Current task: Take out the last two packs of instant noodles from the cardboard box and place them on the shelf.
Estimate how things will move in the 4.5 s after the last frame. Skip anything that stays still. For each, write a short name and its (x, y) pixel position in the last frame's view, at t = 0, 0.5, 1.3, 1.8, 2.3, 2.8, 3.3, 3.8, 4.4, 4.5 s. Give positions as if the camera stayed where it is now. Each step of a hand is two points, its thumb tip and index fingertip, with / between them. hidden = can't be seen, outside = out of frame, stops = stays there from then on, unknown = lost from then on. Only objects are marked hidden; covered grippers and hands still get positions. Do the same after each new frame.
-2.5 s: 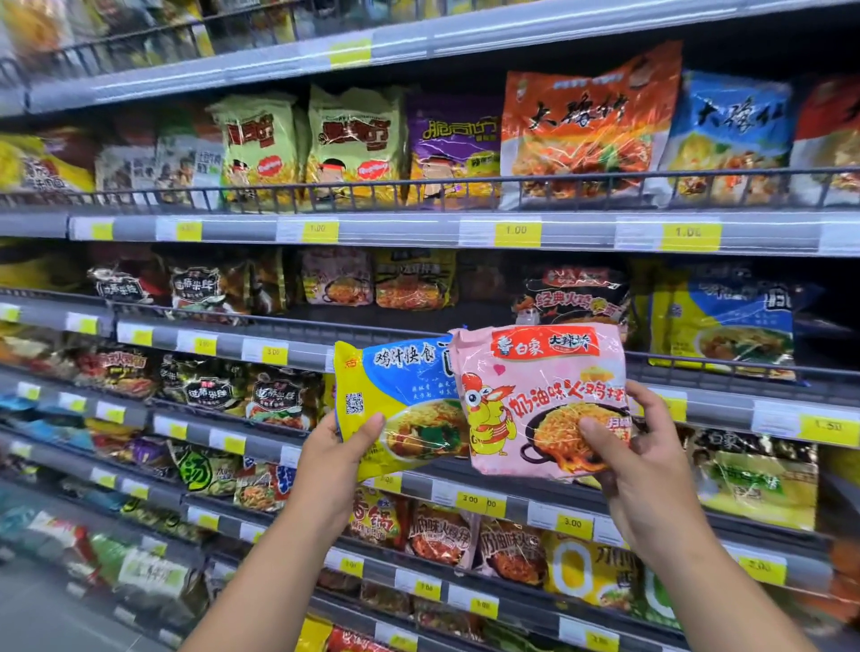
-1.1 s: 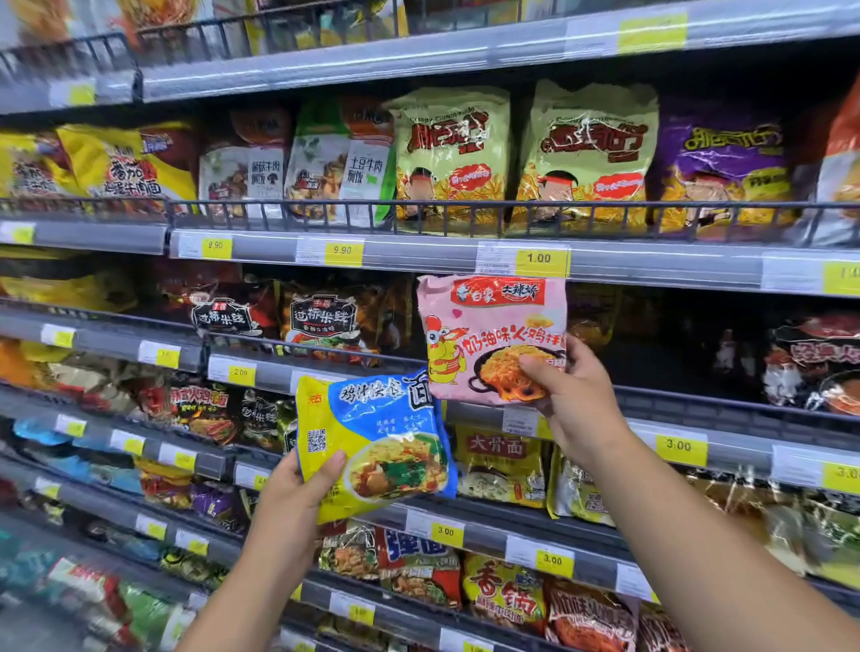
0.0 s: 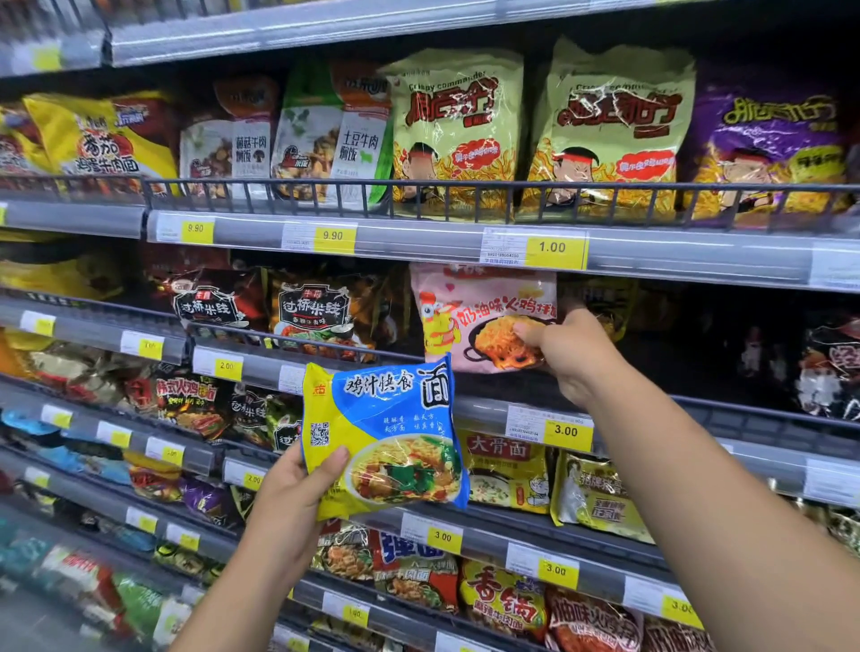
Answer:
pink instant noodle pack: (484, 317) (470, 319) (457, 308) stops
blue and yellow instant noodle pack: (384, 437) (383, 440) (361, 453) (360, 463) (409, 448) (684, 473) outside outside outside outside
left hand: (357, 454)/(351, 429) (351, 463)/(349, 431) (330, 481)/(331, 445) (318, 485)/(324, 453) (366, 474)/(373, 445) (686, 505)/(629, 450) outside outside outside outside
right hand: (508, 326)/(528, 314) (505, 342)/(521, 336) (493, 327)/(515, 293) (484, 331)/(510, 291) (502, 355)/(522, 332) (829, 458)/(825, 430) outside outside outside outside

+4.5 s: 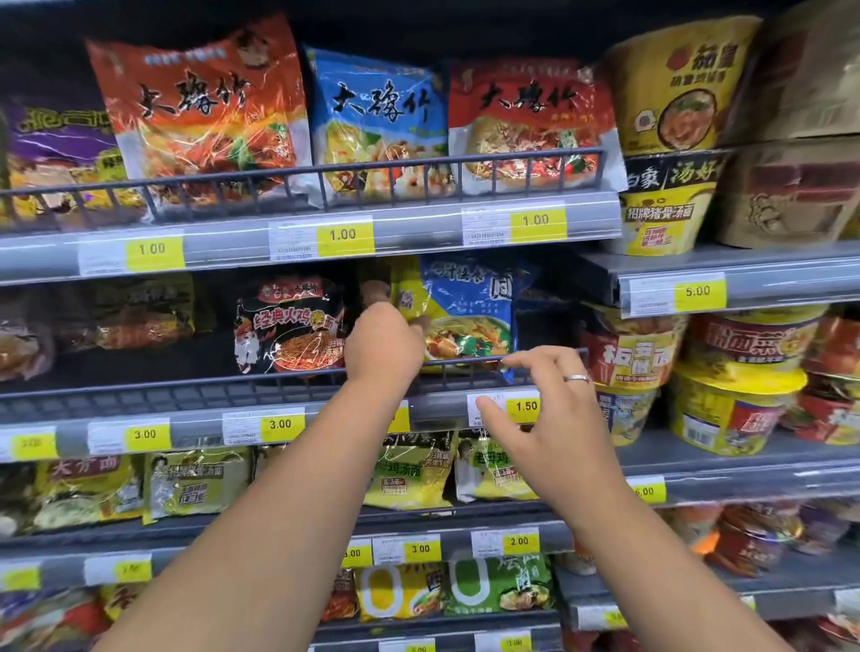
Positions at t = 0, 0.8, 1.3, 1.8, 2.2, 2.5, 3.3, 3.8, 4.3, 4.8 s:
left hand: (418, 315)/(392, 315) (510, 576)/(500, 533) outside outside outside outside outside outside outside outside
right hand: (482, 397)/(502, 362) (550, 551)/(571, 520) outside outside outside outside outside outside outside outside

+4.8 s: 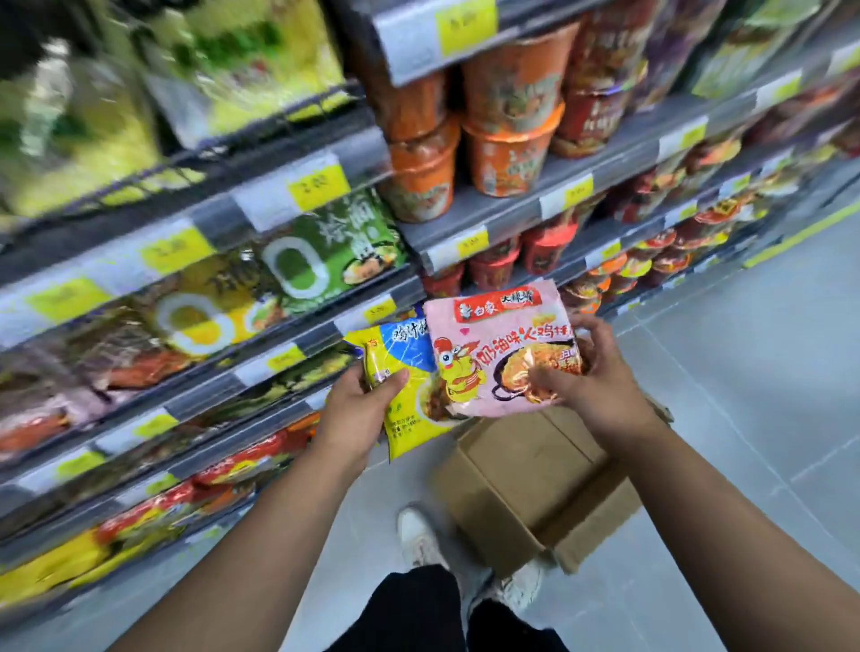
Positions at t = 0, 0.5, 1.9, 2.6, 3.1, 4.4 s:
pink instant noodle pack: (504, 348) (211, 428) hidden hidden hidden hidden
blue and yellow instant noodle pack: (407, 382) (120, 455) hidden hidden hidden hidden
left hand: (407, 374)/(402, 365) (104, 447)/(102, 413) unknown
right hand: (533, 376)/(558, 330) (357, 408)/(393, 324) unknown

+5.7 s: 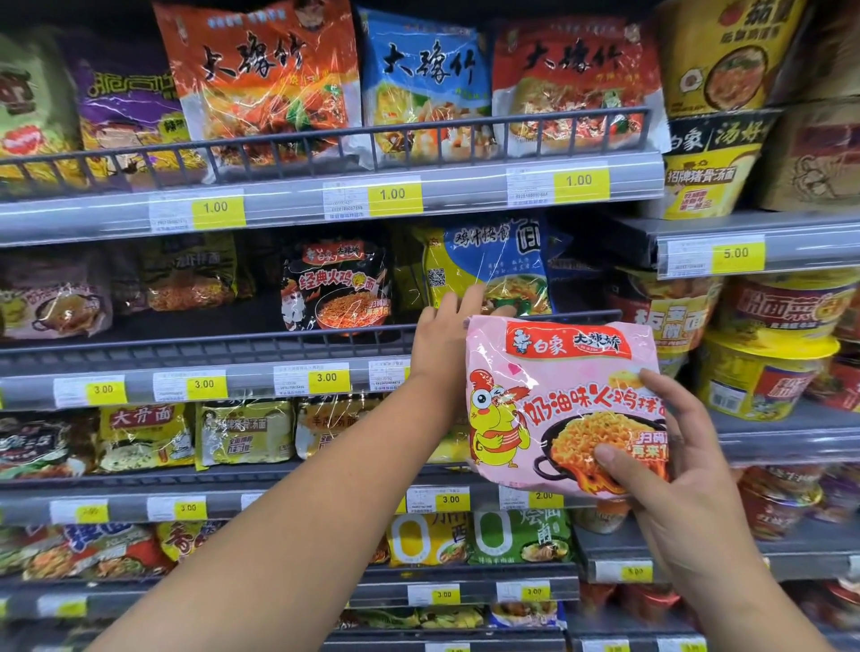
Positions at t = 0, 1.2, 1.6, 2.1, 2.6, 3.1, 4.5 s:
pink instant noodle pack: (566, 406) (231, 361) (60, 341) outside (16, 305) (17, 302) (0, 293)
left hand: (494, 332)/(501, 301) (134, 387)/(121, 351) outside outside outside outside outside
right hand: (609, 465)/(631, 373) (218, 401)/(260, 327) (57, 372)/(49, 312) outside outside/(26, 286) outside/(28, 326) outside/(27, 327)

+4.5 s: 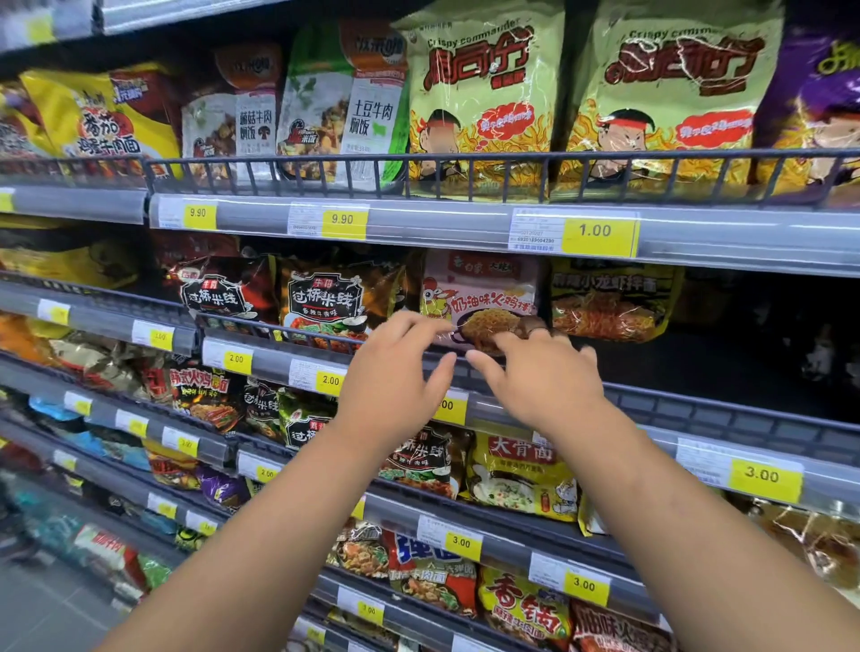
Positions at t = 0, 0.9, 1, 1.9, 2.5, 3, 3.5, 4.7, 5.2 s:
left hand: (450, 353)/(449, 323) (449, 331)/(448, 341) (450, 336)/(448, 347) (760, 412)/(754, 363) outside outside outside outside outside
right hand: (472, 349)/(497, 340) (459, 334)/(485, 354) (458, 336)/(480, 354) (763, 402)/(763, 371) outside outside outside outside outside

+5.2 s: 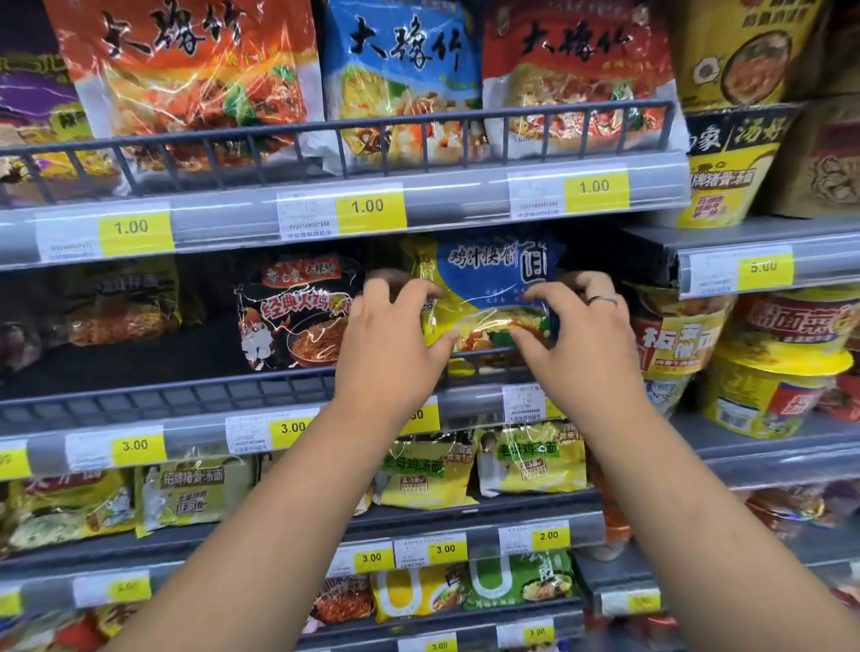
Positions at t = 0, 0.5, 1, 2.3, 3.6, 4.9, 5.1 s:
left hand: (456, 333)/(439, 295) (484, 493)/(473, 468) (413, 495)/(385, 475) (506, 478)/(502, 451) (317, 508)/(293, 486) (200, 519)/(170, 504) (164, 520)/(134, 506)
right hand: (516, 330)/(525, 295) (517, 465)/(522, 448) (449, 498)/(459, 464) (543, 482)/(561, 467) (368, 520)/(371, 483) (242, 519)/(255, 490) (206, 516)/(227, 485)

